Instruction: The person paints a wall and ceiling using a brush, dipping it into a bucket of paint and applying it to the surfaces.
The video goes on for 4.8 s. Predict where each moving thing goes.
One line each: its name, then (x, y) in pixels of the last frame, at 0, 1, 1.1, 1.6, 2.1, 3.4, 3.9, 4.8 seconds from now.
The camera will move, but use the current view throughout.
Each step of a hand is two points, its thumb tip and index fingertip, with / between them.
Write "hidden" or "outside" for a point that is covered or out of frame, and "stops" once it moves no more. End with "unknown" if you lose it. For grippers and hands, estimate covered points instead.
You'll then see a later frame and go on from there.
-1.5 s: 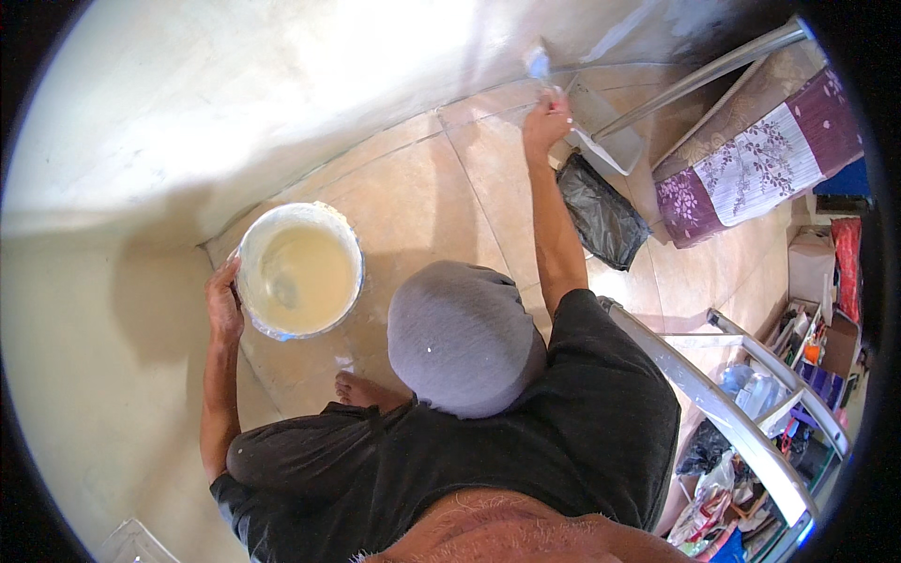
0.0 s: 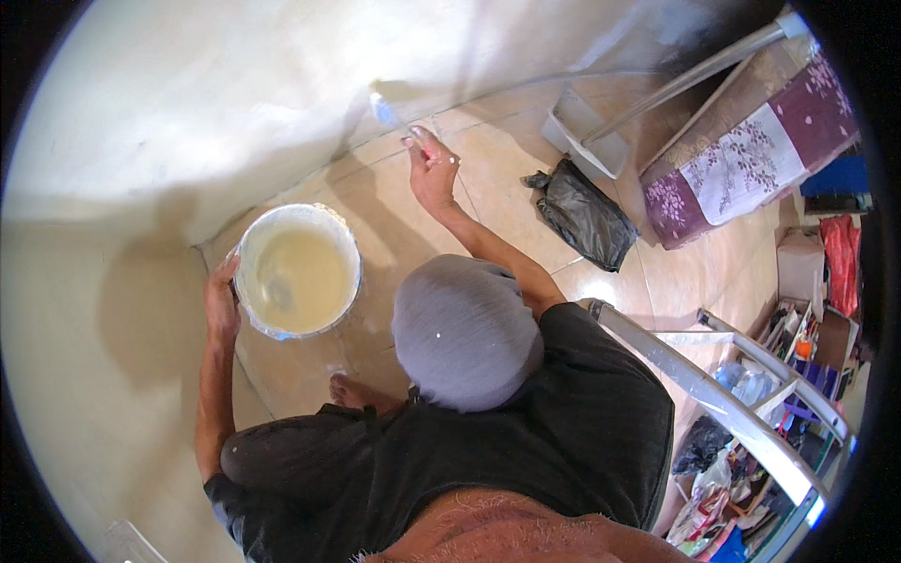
paintbrush with red-tipped handle: (393, 120) (323, 276) (319, 274) (304, 237) (297, 277) (352, 140) (388, 98) (312, 145)
left hand: (235, 256)/(248, 247) (253, 237)/(260, 248) (255, 235)/(261, 245) (246, 245)/(258, 239) (232, 250)/(245, 239) (237, 255)/(250, 251) (236, 257)/(249, 254) (234, 267)/(245, 256)
right hand: (411, 142)/(416, 128) (335, 255)/(326, 267) (334, 252)/(324, 264) (320, 230)/(321, 226) (310, 247)/(315, 252) (374, 151)/(365, 137) (408, 116)/(411, 104) (343, 156)/(342, 143)

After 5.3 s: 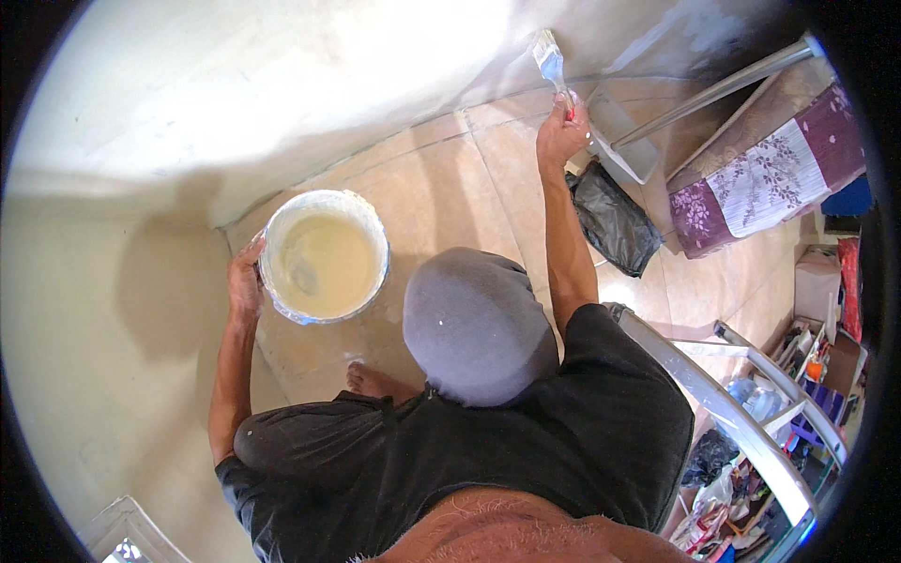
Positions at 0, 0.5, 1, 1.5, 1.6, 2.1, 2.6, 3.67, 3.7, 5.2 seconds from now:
paintbrush with red-tipped handle: (556, 76) (358, 131) (577, 74) (392, 115) (383, 117) (595, 74) (405, 106) (345, 259) (345, 259) (326, 259)
left hand: (259, 240)/(273, 231) (258, 242)/(272, 234) (258, 240)/(272, 233) (257, 239)/(272, 232) (255, 239)/(271, 231) (258, 235)/(273, 228) (261, 234)/(276, 227) (277, 223)/(287, 226) (278, 223)/(287, 227) (251, 240)/(267, 231)
right hand: (554, 96)/(561, 92) (391, 144)/(388, 133) (573, 89)/(580, 85) (418, 135)/(419, 122) (414, 135)/(412, 123) (591, 88)/(599, 86) (430, 124)/(430, 111) (357, 237)/(351, 246) (357, 235)/(351, 242) (345, 224)/(345, 228)

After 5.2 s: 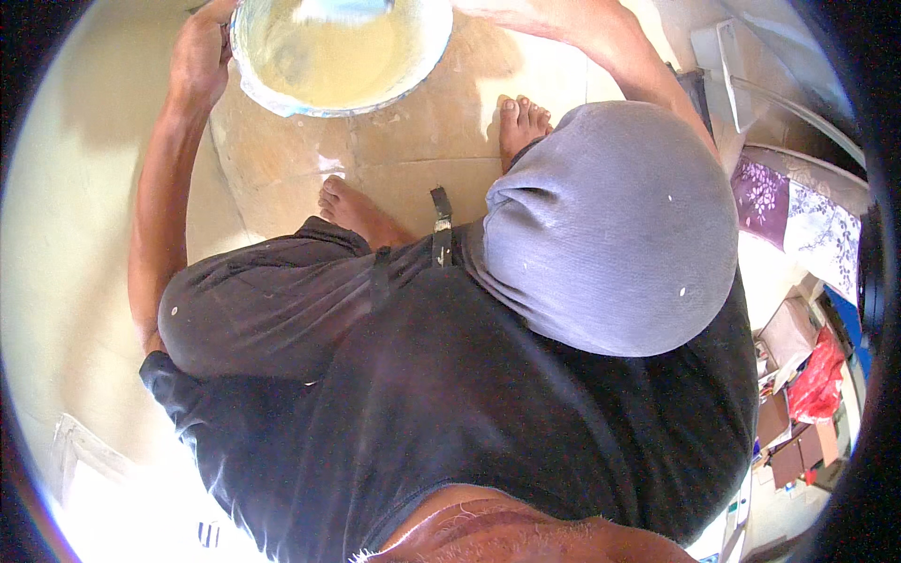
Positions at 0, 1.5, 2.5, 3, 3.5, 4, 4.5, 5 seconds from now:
white and blue paint bucket: (341, 49) (336, 26) (326, 32) (329, 30) (325, 30) (332, 28) (325, 29) (339, 22)
paintbrush with red-tipped handle: (360, 8) outside hidden outside outside outside outside outside
left hand: outside outside/(264, 1) (232, 18)/(257, 11) (235, 12)/(261, 2) (232, 15)/(257, 7) (238, 6)/outside (231, 7)/outside outside
right hand: outside outside outside outside outside outside outside (744, 8)/(752, 12)

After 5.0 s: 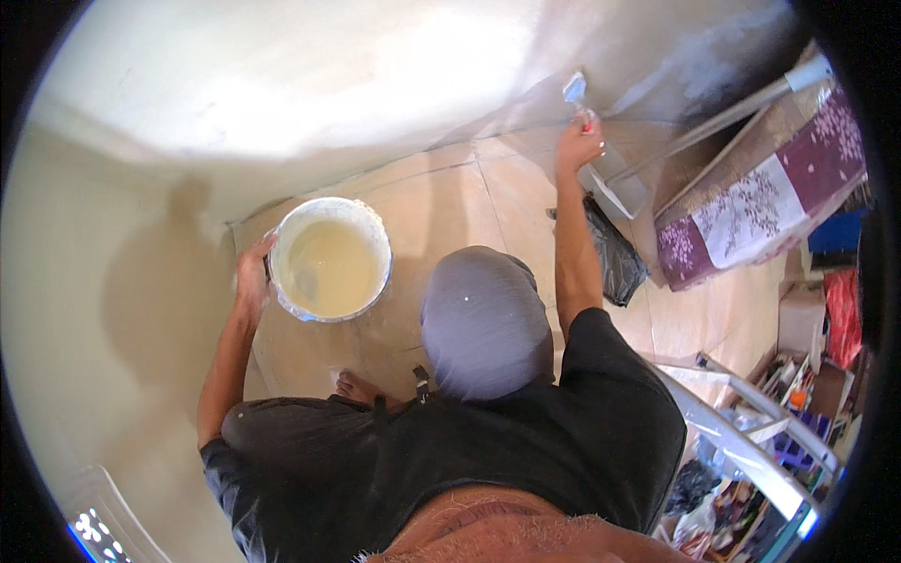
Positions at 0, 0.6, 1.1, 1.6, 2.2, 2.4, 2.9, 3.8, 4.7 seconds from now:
paintbrush with red-tipped handle: (579, 101) (427, 122) (549, 102) (345, 255) (337, 220) (350, 216) (322, 245) (340, 261) (327, 114)
left hand: (271, 239)/(285, 233) (273, 238)/(285, 233) (277, 239)/(289, 238) (297, 220)/(301, 226) (299, 221)/(307, 226) (291, 221)/(304, 225) (271, 231)/(284, 230) stops
right hand: (576, 117)/(584, 114) (459, 138)/(458, 128) (569, 126)/(571, 116) (366, 240)/(353, 245) (359, 220)/(358, 216) (364, 218)/(359, 206) (338, 229)/(341, 234) (359, 235)/(358, 239) (354, 125)/(351, 111)

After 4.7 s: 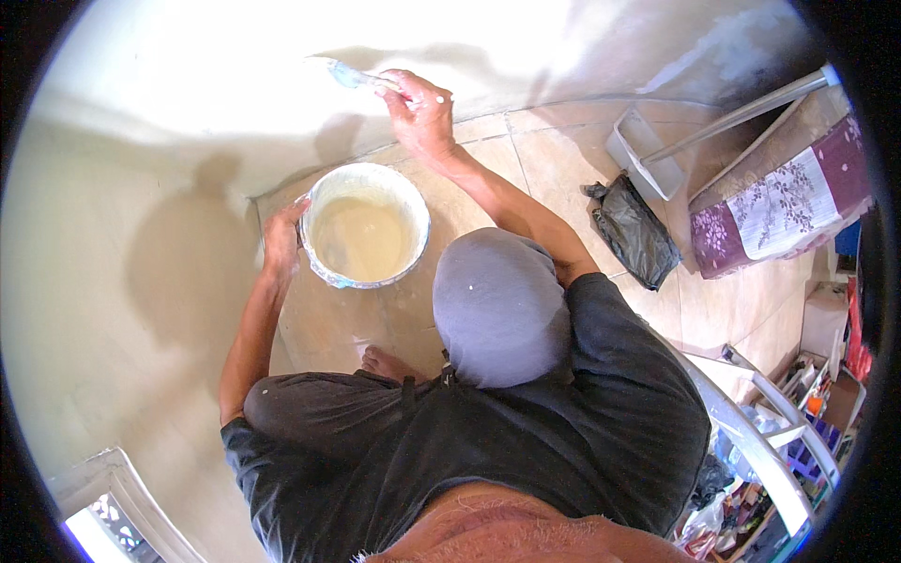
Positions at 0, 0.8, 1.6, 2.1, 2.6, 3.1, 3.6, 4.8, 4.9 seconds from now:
paintbrush with red-tipped handle: (360, 79) (409, 71) (620, 62) (389, 84) (634, 68) (344, 96) (642, 76) (540, 51) (458, 60)
right hand: (389, 90)/(386, 75) (424, 98)/(427, 84) (616, 76)/(625, 75) (424, 99)/(422, 87) (626, 81)/(636, 81) (377, 109)/(377, 96) (642, 89)/(648, 89) (542, 69)/(551, 64) (464, 83)/(471, 72)

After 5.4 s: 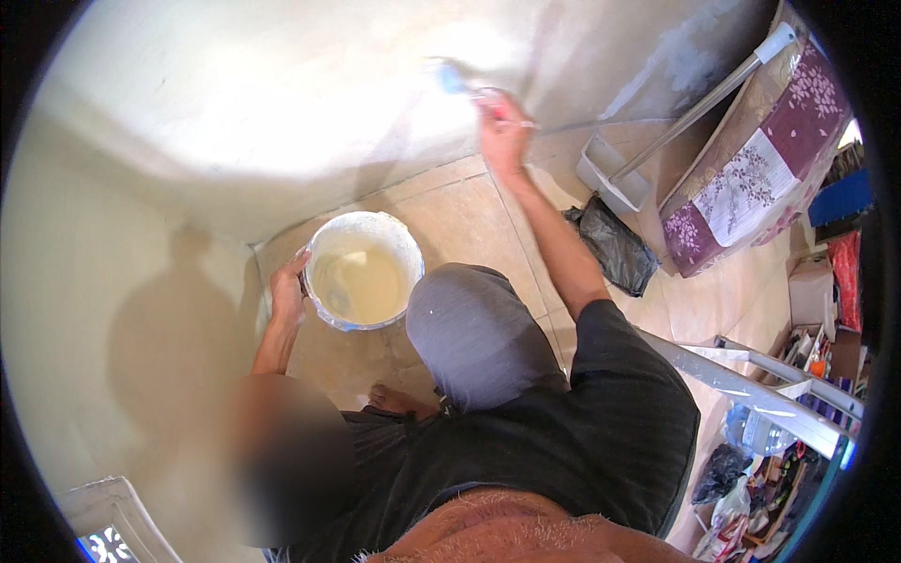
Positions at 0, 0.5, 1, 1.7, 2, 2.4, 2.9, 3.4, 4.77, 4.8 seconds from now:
white and blue paint bucket: (363, 270) (361, 268) (355, 276) (379, 267) (378, 271) (368, 273) (217, 230) hidden hidden hidden
paintbrush with red-tipped handle: (462, 86) (543, 75) (465, 99) (447, 148) (421, 185) (433, 214) (643, 3) hidden hidden hidden
left hand: (305, 253)/(314, 251) (307, 250)/(318, 244) (301, 258)/(312, 258) (332, 251)/(338, 250) (330, 255)/(338, 251) (330, 279)/(328, 264) (114, 235)/(149, 225) unknown
right hand: (476, 105)/(480, 95) (547, 93)/(552, 91) (489, 113)/(488, 105) (514, 140)/(510, 132) (470, 158)/(464, 158) (487, 179)/(471, 184) (712, 20)/(688, 6) unknown

